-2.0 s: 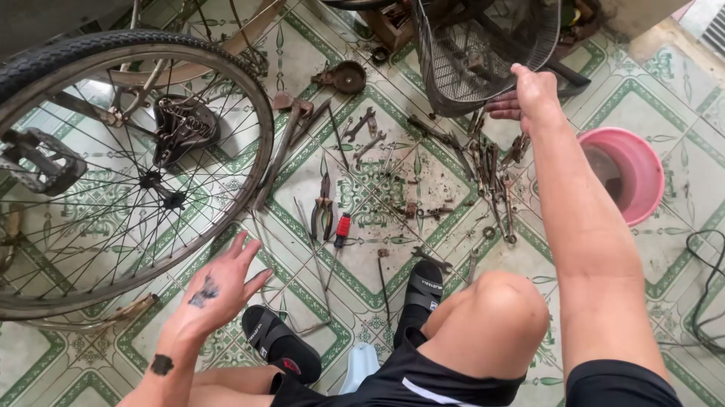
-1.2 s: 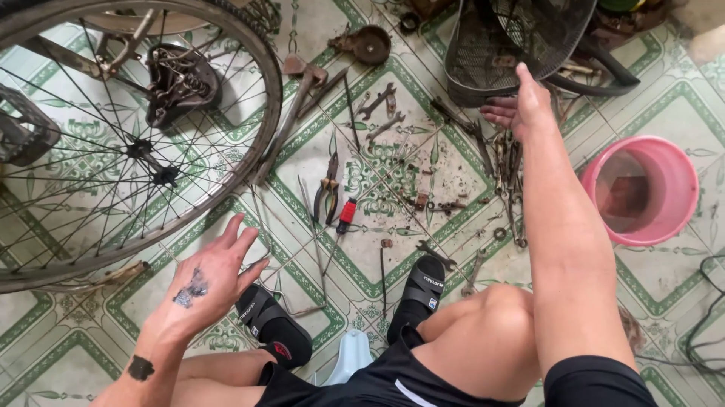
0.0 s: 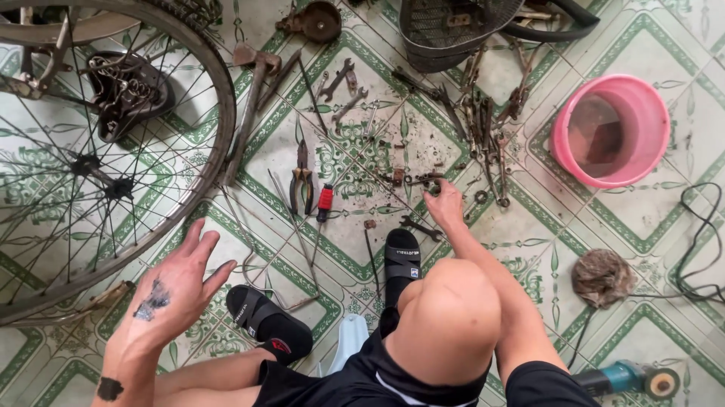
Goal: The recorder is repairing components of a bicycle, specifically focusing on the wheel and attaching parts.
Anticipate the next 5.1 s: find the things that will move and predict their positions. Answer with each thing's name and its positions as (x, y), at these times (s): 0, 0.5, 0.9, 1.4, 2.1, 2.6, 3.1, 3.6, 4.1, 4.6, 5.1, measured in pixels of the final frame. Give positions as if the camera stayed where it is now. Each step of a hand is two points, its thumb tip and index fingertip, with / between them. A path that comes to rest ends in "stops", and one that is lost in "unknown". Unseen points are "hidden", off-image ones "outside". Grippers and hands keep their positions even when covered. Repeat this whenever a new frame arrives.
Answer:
small dark axle nuts and washers: (433, 188) (428, 186) (414, 164) (403, 158) (411, 157) (405, 158) (401, 146) (402, 153) (387, 153) (396, 191) (424, 180)
left hand: (227, 267)/(210, 235) (234, 254)/(221, 225) (235, 245)/(223, 219) (236, 242)/(224, 214) (235, 244)/(226, 215) (240, 239)/(229, 210) (237, 241)/(223, 212) (240, 240)/(227, 211) (245, 243)/(233, 210) (242, 244)/(227, 214) (239, 240)/(219, 214)
right hand: (423, 193)/(435, 182) (423, 189)/(431, 181) (411, 167)/(412, 160) (399, 161)/(401, 149) (406, 158)/(410, 149) (403, 162)/(406, 147) (399, 153)/(402, 139) (398, 158)/(402, 145) (385, 159)/(388, 148) (391, 193)/(390, 184) (419, 182)/(422, 172)

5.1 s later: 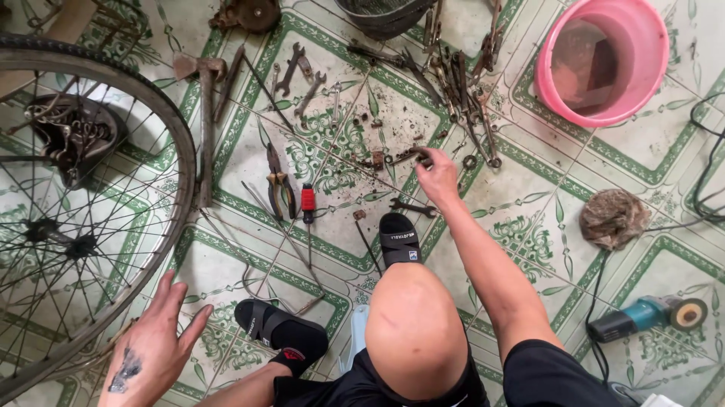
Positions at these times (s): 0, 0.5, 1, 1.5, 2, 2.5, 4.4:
spoked bicycle wheel with black tire: (54, 226) (54, 226) (54, 226) (54, 226) (54, 226) (54, 226) (29, 247)
small dark axle nuts and washers: (424, 159) (404, 149) (421, 142) (392, 197) outside (336, 241) (318, 251)
left hand: (207, 312)/(181, 282) (198, 318)/(171, 291) (188, 323)/(164, 299) (174, 406)/(155, 366) outside outside outside
right hand: (418, 164)/(420, 150) (405, 154)/(404, 147) (413, 149)/(415, 138) (366, 218)/(371, 186) outside (332, 251)/(338, 241) (315, 243)/(312, 242)

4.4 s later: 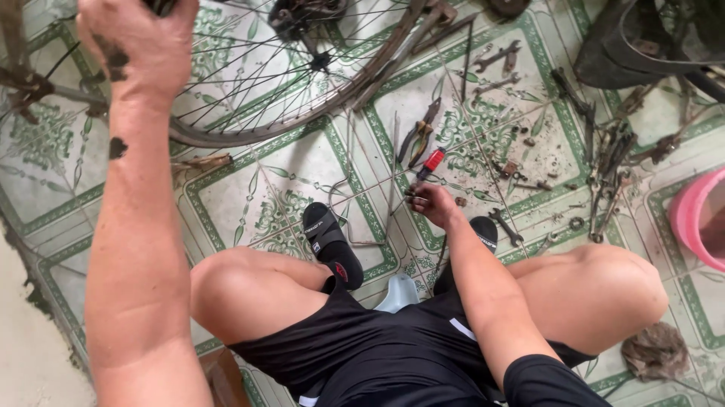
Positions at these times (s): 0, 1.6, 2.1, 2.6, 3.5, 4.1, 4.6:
spoked bicycle wheel with black tire: (300, 47) hidden hidden hidden (378, 16) (395, 62) (193, 265)
bent metal wire basket stay: (362, 203) (362, 203) (362, 203) (377, 168) (378, 214) (403, 184) (379, 171)
small dark open-end wrench: (506, 227) (506, 227) (480, 175) (486, 162) (418, 135) (440, 147) (513, 172)
small dark axle nuts and washers: (415, 197) (524, 150) hidden hidden hidden hidden hidden
right hand: (418, 189)/(414, 187) (517, 158)/(522, 158) (499, 179)/(506, 173) (491, 155)/(489, 159) (417, 134)/(429, 137) (438, 155)/(445, 153) (512, 200)/(529, 201)

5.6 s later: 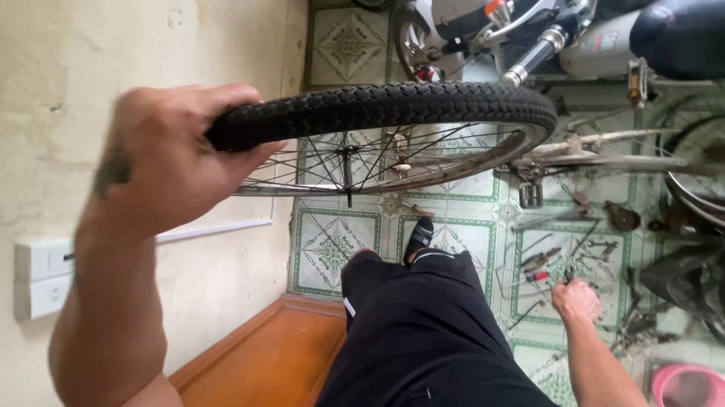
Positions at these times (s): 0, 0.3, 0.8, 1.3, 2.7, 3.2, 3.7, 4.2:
spoked bicycle wheel with black tire: (362, 153) (367, 120) (392, 108) (389, 117) (387, 131) (390, 132) (405, 185) (405, 185)
bent metal wire basket stay: (527, 300) (499, 285) (454, 305) (440, 314) (440, 293) (439, 284) (424, 267) (384, 271)
small dark open-end wrench: (569, 278) (547, 288) (492, 338) (474, 340) (471, 322) (468, 313) (450, 294) (415, 300)
left hand: (284, 140)/(269, 118) (258, 76)/(240, 28) (298, 36)/(293, 18) (337, 88)/(329, 76) (348, 115)/(339, 106) (354, 123)/(344, 106) (354, 151)/(344, 102) (356, 256)/(367, 224)
right hand: (561, 278)/(573, 290) (540, 286)/(552, 298) (482, 336)/(490, 353) (465, 338)/(473, 354) (461, 322)/(469, 335) (459, 311)/(467, 322) (445, 294)/(453, 304) (407, 297)/(416, 311)

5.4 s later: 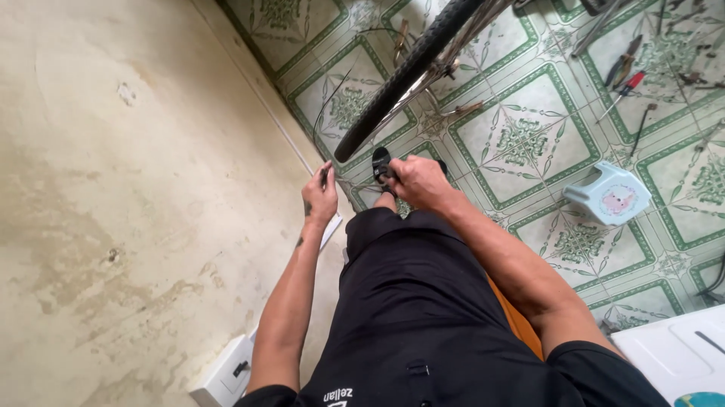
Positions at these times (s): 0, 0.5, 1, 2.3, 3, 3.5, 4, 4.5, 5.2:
bent metal wire basket stay: (353, 198) (357, 197) (345, 161) (336, 140) (307, 174) (294, 201) (285, 164) (291, 163) (320, 126)
small dark open-end wrench: (389, 175) (392, 176) (387, 146) (392, 134) (360, 159) (334, 187) (304, 186) (319, 192) (370, 134)
left hand: (331, 170)/(329, 162) (331, 162)/(329, 154) (331, 111)/(331, 107) (328, 100)/(330, 100) (279, 162)/(280, 163) (266, 167)/(264, 169) (285, 156)/(290, 164) (264, 160)/(241, 132) (318, 90)/(322, 81)
right hand: (386, 181)/(396, 175) (382, 184)/(397, 178) (374, 146)/(380, 140) (373, 128)/(389, 131) (345, 166)/(351, 163) (329, 197)/(332, 191) (303, 192)/(309, 187) (315, 194)/(315, 189) (354, 126)/(356, 125)

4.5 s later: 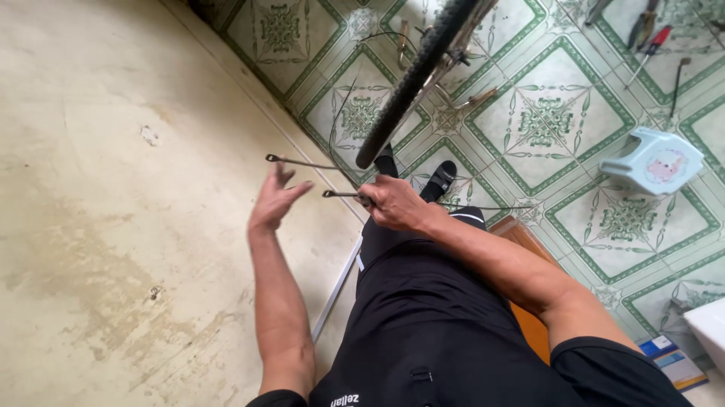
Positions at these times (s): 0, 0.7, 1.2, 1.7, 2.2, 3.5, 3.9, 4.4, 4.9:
bent metal wire basket stay: (334, 175) (353, 134) (381, 116) (388, 124) (388, 121) (374, 111) (373, 104) (363, 111) (366, 111)
small dark open-end wrench: (366, 199) (405, 132) (435, 116) (439, 110) (440, 108) (431, 119) (433, 108) hidden hidden
left hand: (305, 178)/(278, 155) (345, 100)/(346, 91) (390, 82)/(391, 75) (390, 74)/(397, 66) (391, 78)/(391, 71) (390, 71)/(389, 70) (389, 69)/(386, 70) (384, 64)/(385, 61) (387, 66)/(388, 63)
right hand: (363, 202)/(362, 197) (389, 128)/(389, 127) (428, 104)/(425, 126) (429, 97)/(424, 122) (429, 95)/(424, 118) (424, 112)/(424, 123) (425, 96)/(424, 114) (427, 115)/(421, 121) (423, 116)/(421, 125)

